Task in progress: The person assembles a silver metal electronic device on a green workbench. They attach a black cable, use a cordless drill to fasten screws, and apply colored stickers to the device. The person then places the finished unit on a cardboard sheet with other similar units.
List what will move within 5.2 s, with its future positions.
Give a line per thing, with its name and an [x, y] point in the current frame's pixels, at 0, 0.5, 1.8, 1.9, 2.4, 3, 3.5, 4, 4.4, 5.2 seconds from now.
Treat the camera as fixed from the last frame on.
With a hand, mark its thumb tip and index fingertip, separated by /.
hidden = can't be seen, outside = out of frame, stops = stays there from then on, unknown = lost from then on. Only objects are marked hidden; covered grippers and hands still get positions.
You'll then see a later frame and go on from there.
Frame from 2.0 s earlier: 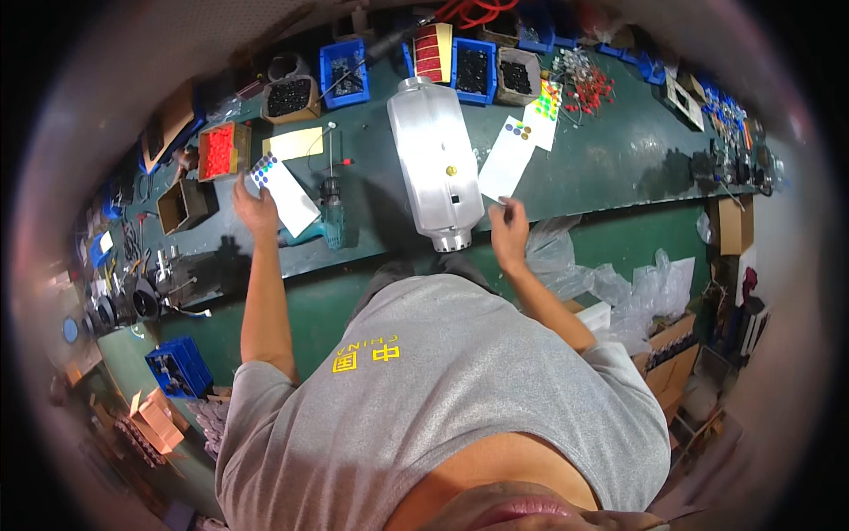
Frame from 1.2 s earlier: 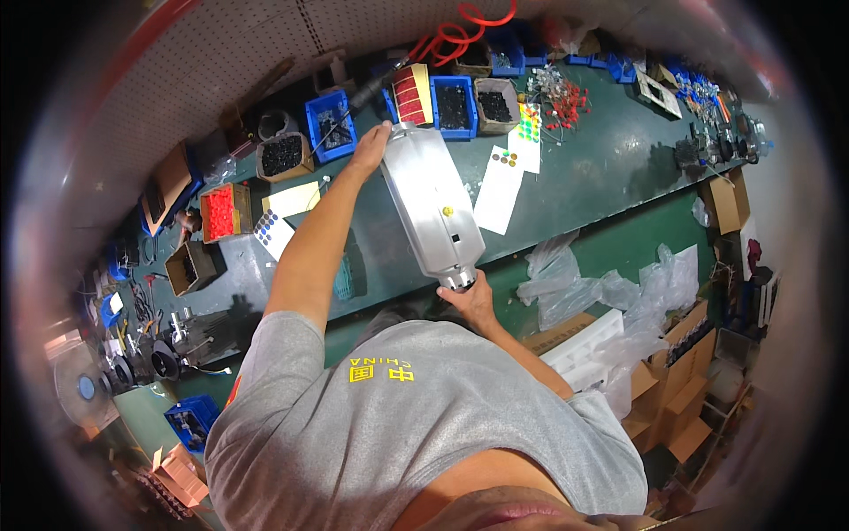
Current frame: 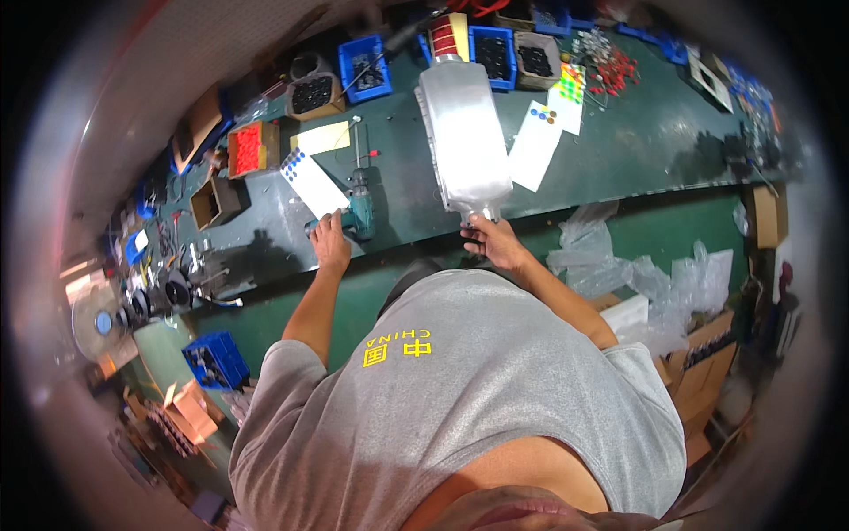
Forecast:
teal cordless drill: [358, 212] [360, 212] [406, 207] [445, 208] [516, 204] [522, 205] [523, 201] [531, 190] [522, 187] [373, 82]
left hand: [339, 239]/[337, 209] [348, 225]/[352, 195] [393, 225]/[396, 196] [422, 229]/[429, 199] [475, 220]/[485, 190] [478, 212]/[490, 182] [479, 205]/[495, 177] [489, 190]/[494, 174] [482, 198]/[488, 179] [383, 125]/[373, 93]
right hand: [474, 218]/[469, 217] [475, 215]/[471, 215] [458, 216]/[460, 213] [457, 216]/[459, 214] [456, 213]/[459, 211] [459, 215]/[460, 214] [458, 215]/[460, 213] [457, 214]/[458, 213] [491, 205]/[491, 195] [522, 179]/[518, 170]

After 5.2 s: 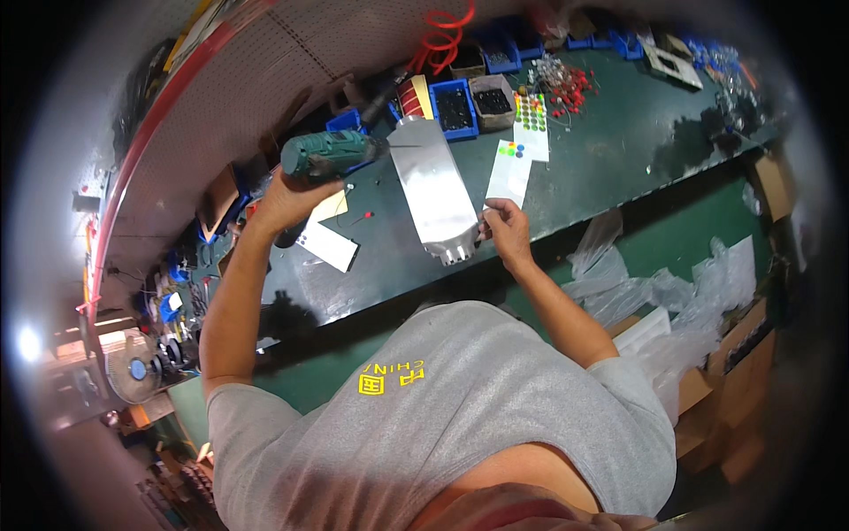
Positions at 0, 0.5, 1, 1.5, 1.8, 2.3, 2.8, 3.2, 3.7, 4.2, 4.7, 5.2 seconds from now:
silver metal casing cover: [432, 186] [432, 186] [438, 184] [443, 186] [442, 186] [448, 187] [430, 179] [434, 182] [434, 182] [435, 181] [351, 198] [336, 246]
silver casing base with oval hole: hidden [390, 191] [376, 186] [369, 187] [359, 183] [355, 186] [274, 168] stops
teal cordless drill: [325, 155] [293, 142] [292, 137] [325, 101] [328, 98] [312, 111] [284, 193] [347, 263] [343, 273] stops
left hand: [342, 187]/[334, 163] [323, 165]/[319, 150] [323, 162]/[323, 149] [341, 126]/[346, 113] [342, 122]/[349, 109] [329, 139]/[332, 119] [320, 213]/[312, 199] [352, 281]/[352, 257] [359, 251]/[358, 238] [419, 117]/[418, 116] [305, 179]/[306, 168] [280, 250]/[280, 241]
right hand: [489, 213]/[485, 205] [498, 251]/[502, 250] [456, 266]/[474, 261] [458, 267]/[473, 262] [454, 266]/[468, 258] [458, 264]/[473, 261] [428, 217]/[426, 212] [383, 225]/[392, 211] [496, 251]/[494, 250] [495, 257]/[491, 265] [446, 236]/[444, 238] [388, 255]/[394, 251]

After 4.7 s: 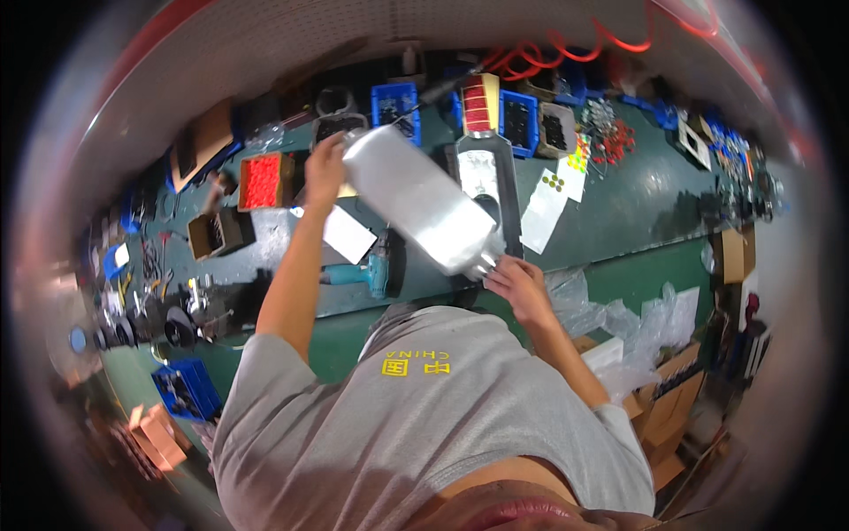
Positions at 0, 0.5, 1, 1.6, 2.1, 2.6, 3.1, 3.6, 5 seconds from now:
silver metal casing cover: [418, 199] [354, 235] [394, 252] hidden hidden hidden hidden hidden hidden
left hand: [340, 149]/[342, 136] [267, 220]/[268, 209] [472, 240]/[480, 234] [580, 280]/[582, 283] [634, 243]/[635, 248] [672, 265]/[672, 267] [680, 262]/[679, 264] [708, 271]/[706, 272] [746, 234]/[746, 225]
right hand: [504, 263]/[496, 262] [422, 261]/[421, 254] [551, 302]/[545, 295] [607, 345]/[603, 340] [657, 321]/[652, 316] [674, 329]/[670, 325] [692, 332]/[690, 329] [699, 315]/[696, 312] [708, 317]/[707, 317]

